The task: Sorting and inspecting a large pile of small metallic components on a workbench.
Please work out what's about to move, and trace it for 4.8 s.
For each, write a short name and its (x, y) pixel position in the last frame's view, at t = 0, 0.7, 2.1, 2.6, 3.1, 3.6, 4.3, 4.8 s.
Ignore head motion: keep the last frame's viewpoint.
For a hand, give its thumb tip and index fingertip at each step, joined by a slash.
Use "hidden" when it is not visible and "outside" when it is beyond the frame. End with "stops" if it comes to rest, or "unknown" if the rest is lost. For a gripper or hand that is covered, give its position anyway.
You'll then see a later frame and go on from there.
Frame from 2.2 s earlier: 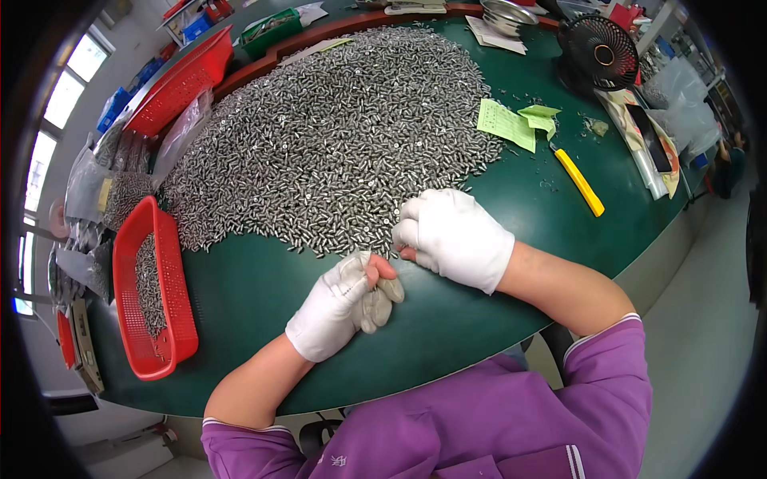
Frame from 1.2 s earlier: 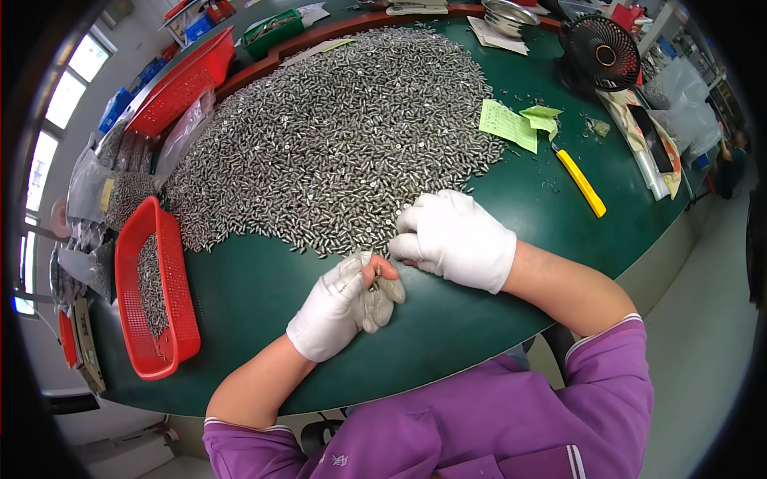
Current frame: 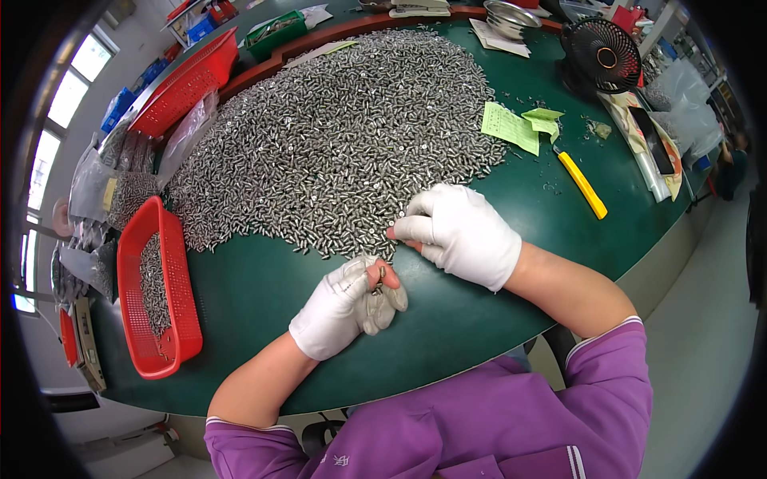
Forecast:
left hand: (375, 259)/(391, 284) (386, 281)/(393, 272) (375, 263)/(395, 278) (373, 262)/(397, 272) (377, 265)/(393, 271) (394, 273)/(394, 279) (377, 265)/(396, 269) (383, 268)/(392, 270)
right hand: (412, 243)/(400, 235) (416, 240)/(410, 232) (424, 225)/(418, 217) (432, 225)/(427, 216) (430, 236)/(425, 227) (403, 283)/(395, 272) (411, 246)/(410, 234) (406, 252)/(400, 239)

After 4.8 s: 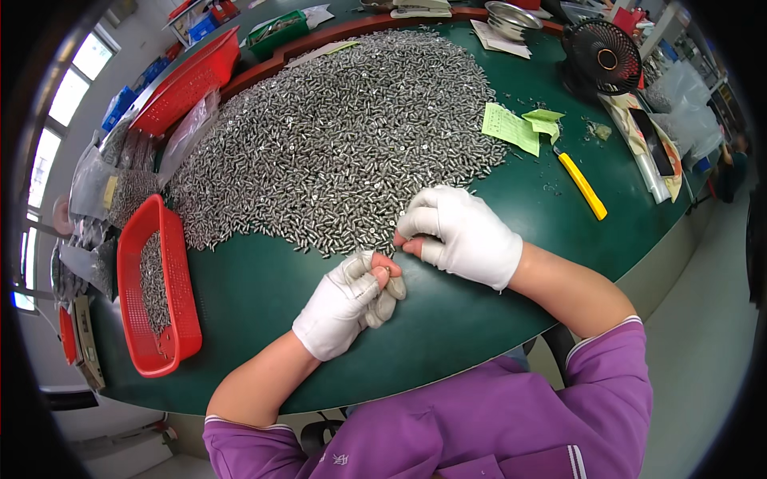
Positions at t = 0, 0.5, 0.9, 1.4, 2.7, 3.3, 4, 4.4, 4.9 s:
left hand: (385, 268)/(394, 270) (381, 269)/(394, 268) (387, 274)/(391, 269) (371, 262)/(395, 264) (374, 263)/(392, 268) (370, 258)/(388, 269) (380, 267)/(393, 277) (377, 263)/(402, 269) (389, 274)/(394, 267)
right hand: (408, 252)/(401, 239) (414, 245)/(412, 235) (399, 269)/(393, 257) (432, 215)/(429, 206) (420, 237)/(410, 230) (426, 245)/(421, 239) (414, 244)/(410, 234) (426, 231)/(422, 220) (399, 280)/(393, 263)

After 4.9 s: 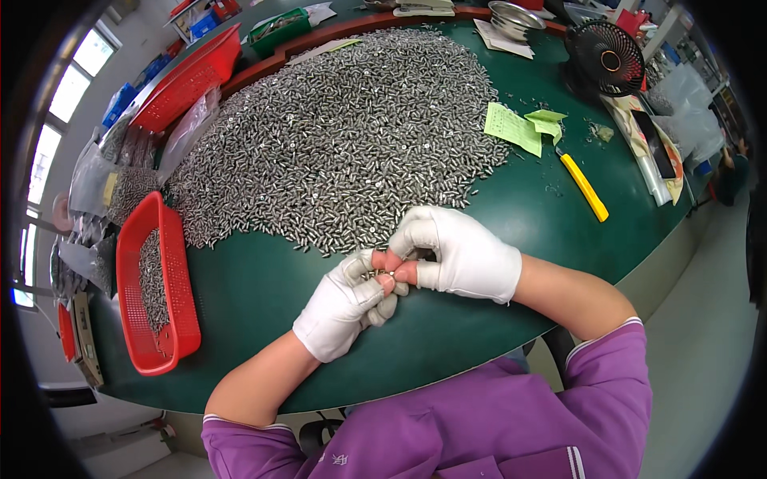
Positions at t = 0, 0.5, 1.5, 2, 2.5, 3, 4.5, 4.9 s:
handful of small metal pins: (375, 277) (375, 284) (378, 286) (376, 280) (378, 286) (374, 273) hidden (379, 293)
left hand: (390, 274)/(395, 267) (374, 262)/(388, 268) (377, 260)/(392, 272) (393, 273)/(397, 278) (374, 257)/(395, 279) (390, 269)/(396, 266) stops
right hand: (400, 280)/(395, 262) (421, 250)/(415, 242) (416, 252)/(410, 242) (401, 283)/(393, 269) (416, 233)/(411, 225) (406, 265)/(401, 250) (416, 246)/(411, 237) (409, 248)/(403, 237)

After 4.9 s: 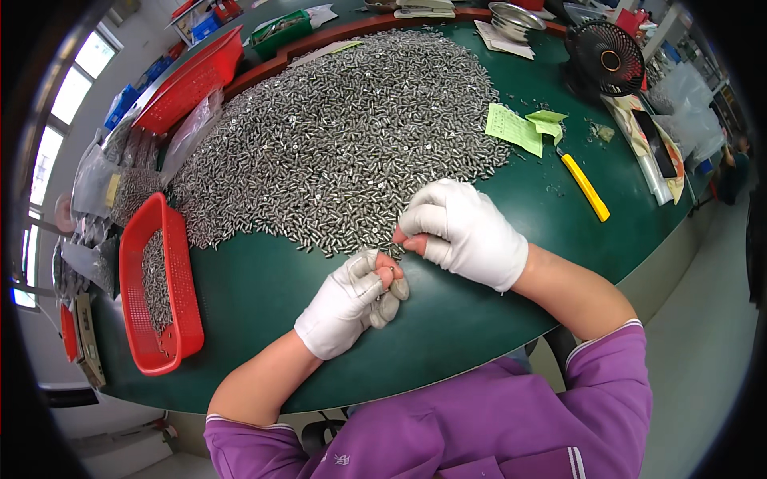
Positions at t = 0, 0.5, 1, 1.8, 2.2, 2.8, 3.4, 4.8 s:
handful of small metal pins: (381, 293) (381, 289) (378, 284) (374, 277) (380, 288) (376, 276) (379, 291) (375, 285)
left hand: (388, 266)/(394, 274) (379, 257)/(398, 271) (389, 267)/(396, 270) (390, 272)/(397, 267) (380, 260)/(394, 271) (390, 272)/(397, 267) (382, 266)/(392, 268) (372, 255)/(392, 268)
right hand: (411, 249)/(405, 237) (417, 237)/(412, 228) (404, 275)/(395, 262) (405, 272)/(398, 255) (413, 239)/(404, 231) (403, 273)/(394, 258) (409, 245)/(404, 233) (412, 248)/(404, 240)

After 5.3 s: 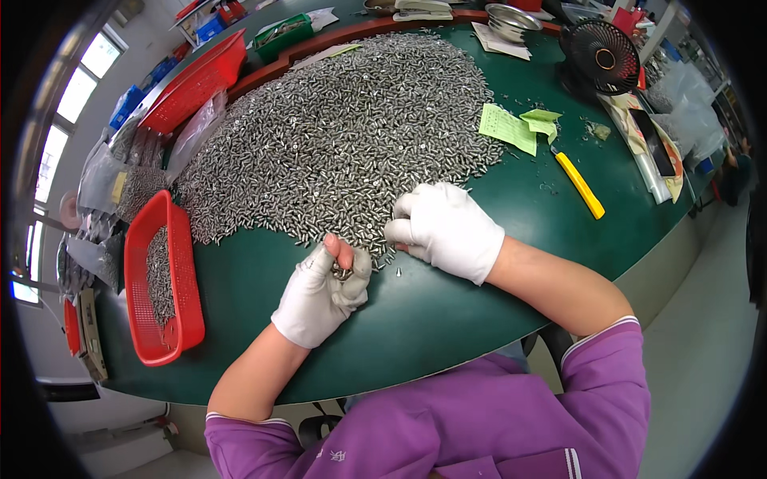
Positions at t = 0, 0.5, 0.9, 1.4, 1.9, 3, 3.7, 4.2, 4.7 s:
handful of small metal pins: (342, 272) (367, 291) (365, 302) (363, 302) (364, 298) (366, 308) (369, 312) (365, 306) (366, 306)
left hand: (323, 235)/(343, 264) (377, 288)/(382, 278) (359, 281)/(382, 284) (356, 285)/(378, 278) (382, 294)/(386, 292) (363, 284)/(381, 290) (373, 289)/(382, 288) (363, 279)/(379, 290) (361, 281)/(384, 283)
right hand: (406, 244)/(400, 237) (390, 288)/(383, 272) (411, 268)/(403, 262) (406, 271)/(403, 263) (391, 296)/(388, 283) (409, 249)/(403, 240) (394, 272)/(393, 258) (399, 252)/(393, 244) (401, 256)/(396, 248)

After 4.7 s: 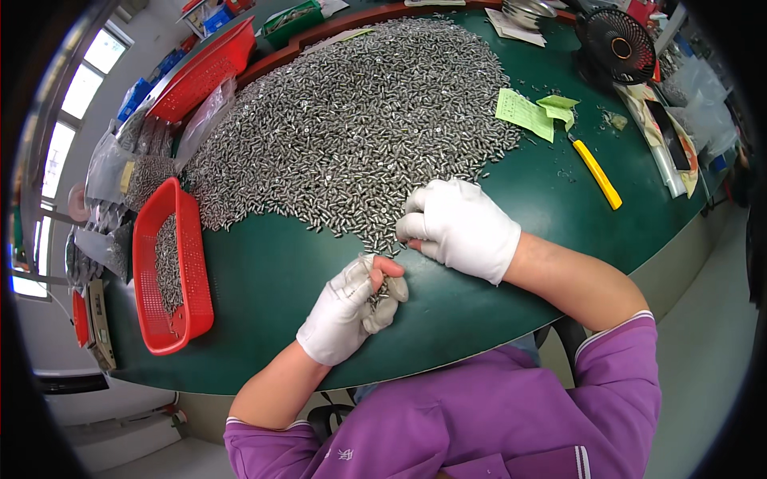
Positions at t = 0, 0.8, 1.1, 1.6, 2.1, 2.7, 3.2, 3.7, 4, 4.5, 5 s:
handful of small metal pins: (379, 293) (377, 290) (370, 286) (371, 276) (370, 281) (376, 301) (377, 293) hidden hidden hidden hidden
left hand: (374, 268)/(397, 270) (370, 265)/(388, 274) (355, 261)/(384, 272) (385, 273)/(393, 264) (384, 274)/(390, 272) (380, 268)/(391, 275) (371, 264)/(387, 278) (382, 271)/(389, 280) (387, 276)/(389, 280) (388, 278)/(393, 278) (381, 272)/(390, 277)
right hand: (415, 243)/(410, 234) (414, 238)/(408, 230) (414, 247)/(408, 241) (404, 268)/(398, 253) (402, 276)/(395, 262) (404, 267)/(398, 257) (406, 259)/(398, 249) (408, 278)/(404, 263) (406, 275)/(401, 259) (413, 263)/(403, 254) (412, 269)/(403, 258)

